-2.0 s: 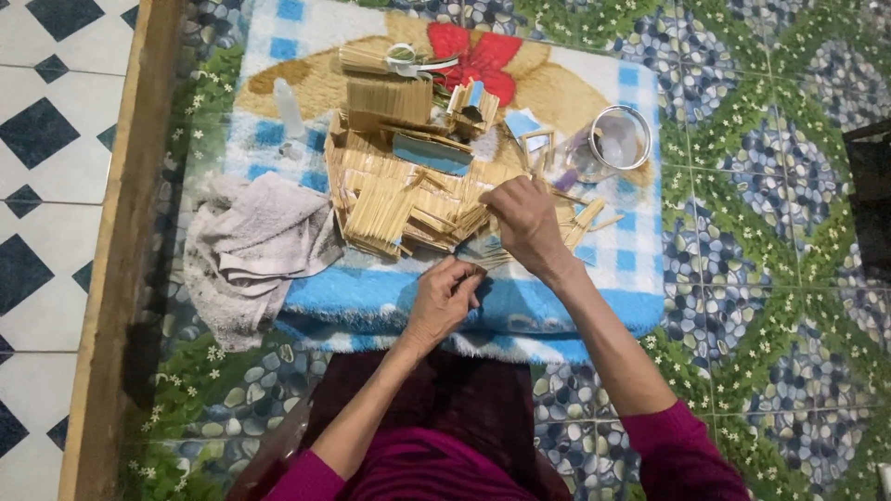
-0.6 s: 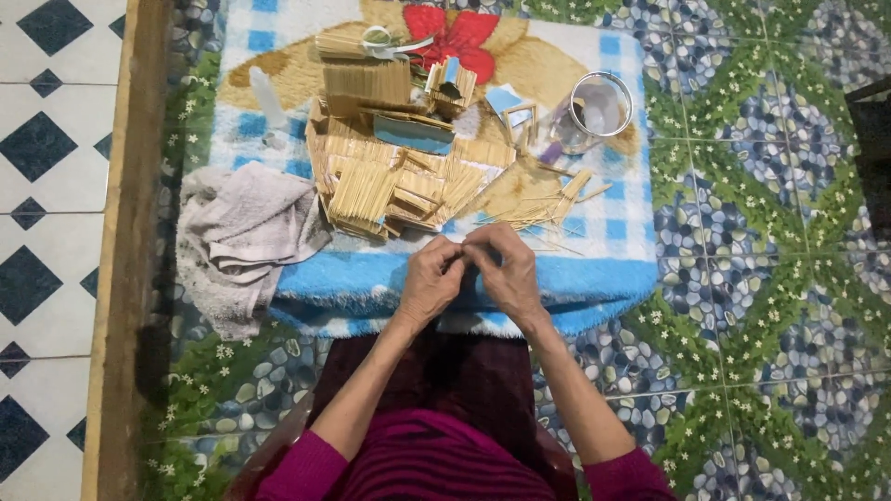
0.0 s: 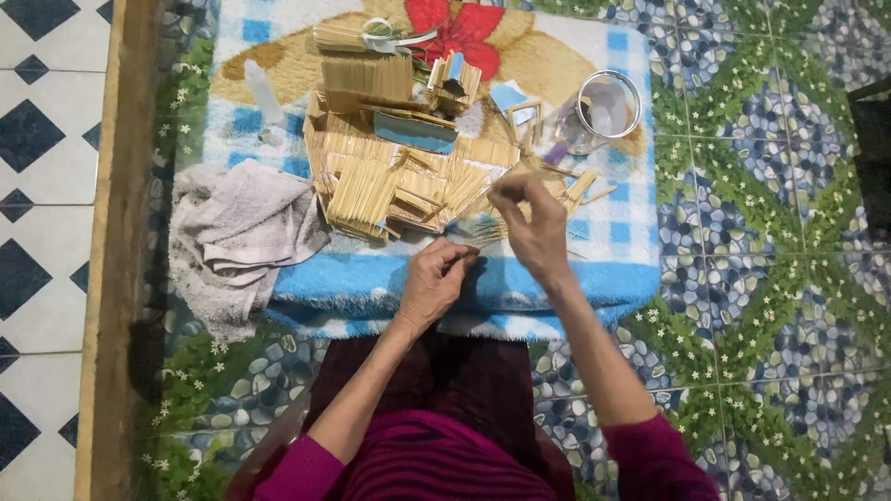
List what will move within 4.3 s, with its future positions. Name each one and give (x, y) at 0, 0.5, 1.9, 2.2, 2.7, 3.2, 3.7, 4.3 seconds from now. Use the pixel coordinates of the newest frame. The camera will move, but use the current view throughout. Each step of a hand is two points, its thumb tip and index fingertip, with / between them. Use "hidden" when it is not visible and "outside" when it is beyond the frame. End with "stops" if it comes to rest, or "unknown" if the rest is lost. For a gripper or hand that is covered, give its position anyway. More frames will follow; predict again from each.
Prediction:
thin wooden toothpick: (480, 199) (450, 195) hidden hidden hidden hidden hidden hidden
thin wooden toothpick: hidden hidden (493, 203) (488, 181) (479, 178) (460, 184) (451, 196) hidden
left hand: (469, 257)/(474, 252) (471, 252)/(478, 247) (474, 256)/(478, 242) (473, 256)/(475, 244) (472, 255)/(474, 242) (472, 255)/(477, 243) (473, 255)/(476, 242) (522, 241)/(518, 227)
right hand: (490, 196)/(491, 193) (458, 195)/(459, 192) (508, 193)/(512, 190) (501, 162)/(508, 157) (491, 160)/(498, 157) (476, 176)/(470, 179) (461, 196)/(455, 194) (575, 266)/(577, 259)

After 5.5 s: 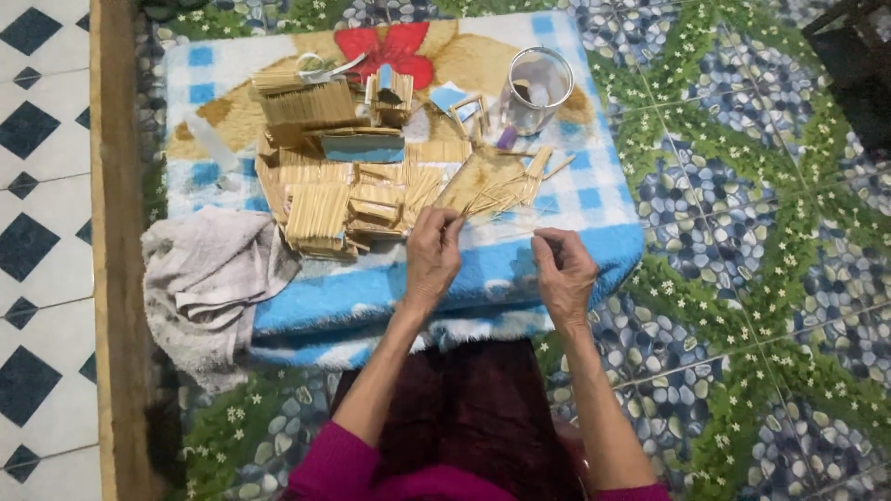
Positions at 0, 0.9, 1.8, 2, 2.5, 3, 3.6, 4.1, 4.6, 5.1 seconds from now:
small bunch of toothpicks: (464, 212) (438, 219) (433, 222) (433, 222) (433, 223) (434, 222) (435, 221) (434, 223) (444, 218) (436, 236)
thin wooden toothpick: hidden (448, 208) (421, 184) (425, 186) (423, 185) (424, 187) (423, 186) (408, 191) hidden hidden
left hand: (462, 219)/(461, 224) (424, 234)/(429, 242) (431, 237)/(435, 249) stops
right hand: (537, 235)/(537, 233) (457, 188)/(461, 188) (429, 167)/(435, 163) (434, 168)/(440, 164) (432, 166)/(438, 163) (431, 168)/(437, 166) (433, 175)/(427, 166) (415, 192)/(412, 188) (462, 193)/(454, 188) (438, 232)/(436, 228)

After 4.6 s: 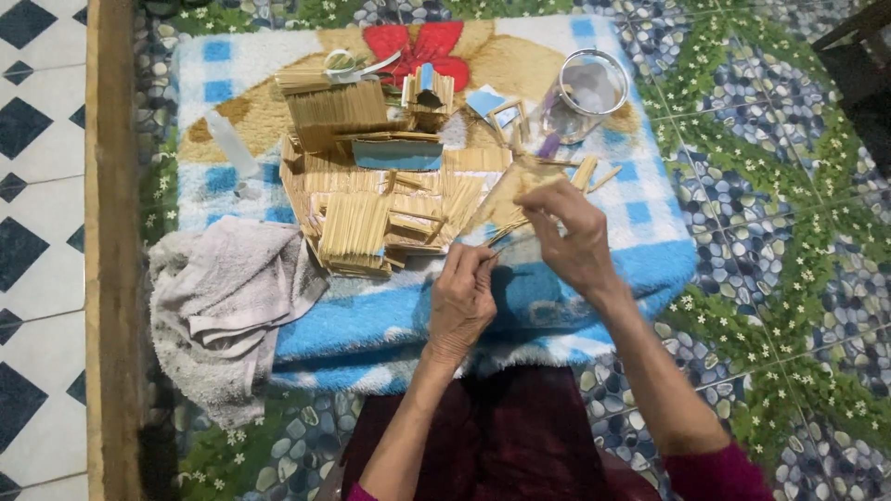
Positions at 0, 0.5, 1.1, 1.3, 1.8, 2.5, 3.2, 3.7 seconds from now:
small bunch of toothpicks: (501, 235) (492, 255) (484, 256) (485, 249) (488, 241) (490, 242) (492, 258) (493, 248)
thin wooden toothpick: hidden hidden hidden (492, 242) (452, 208) (452, 215) hidden hidden
left hand: (492, 258)/(493, 266) (491, 258)/(492, 268) (481, 261)/(487, 267) (474, 260)/(482, 264) (482, 257)/(484, 262) (481, 256)/(486, 261) (489, 261)/(494, 265) (485, 266)/(487, 265)
right hand: (522, 207)/(515, 202) (496, 252)/(495, 247) (483, 256)/(483, 247) (494, 229)/(492, 226) (469, 191)/(467, 200) (468, 204)/(463, 204) (495, 256)/(496, 249) (513, 225)/(517, 229)

